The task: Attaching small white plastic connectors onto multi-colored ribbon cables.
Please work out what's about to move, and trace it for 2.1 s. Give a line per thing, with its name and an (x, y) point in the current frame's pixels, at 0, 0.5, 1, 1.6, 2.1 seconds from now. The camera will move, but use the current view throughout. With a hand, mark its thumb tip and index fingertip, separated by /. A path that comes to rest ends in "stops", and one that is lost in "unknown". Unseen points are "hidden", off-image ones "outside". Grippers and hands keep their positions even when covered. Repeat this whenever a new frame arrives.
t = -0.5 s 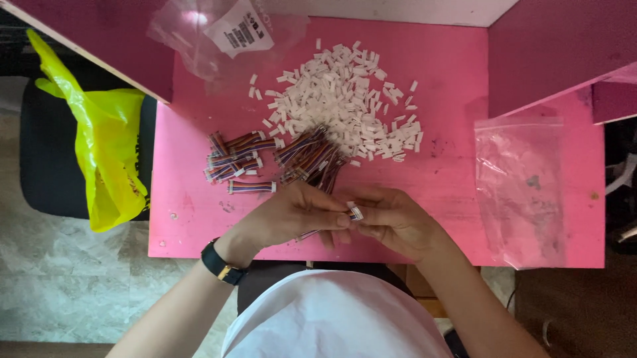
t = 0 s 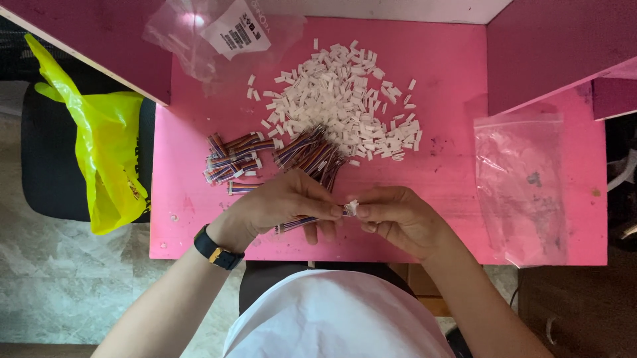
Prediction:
multi-colored ribbon cable: (311, 219) (309, 219) (323, 206) (321, 200) (320, 197)
small white plastic connector: (351, 208) (352, 208) (351, 202) (347, 199) (340, 195)
left hand: (335, 214)/(341, 217) (335, 213)/(340, 215) (342, 211)/(339, 214) (332, 214)/(338, 213) (324, 203)/(321, 211)
right hand: (360, 213)/(353, 195) (363, 212)/(355, 195) (358, 207)/(352, 194) (343, 206)/(345, 197) (335, 203)/(336, 194)

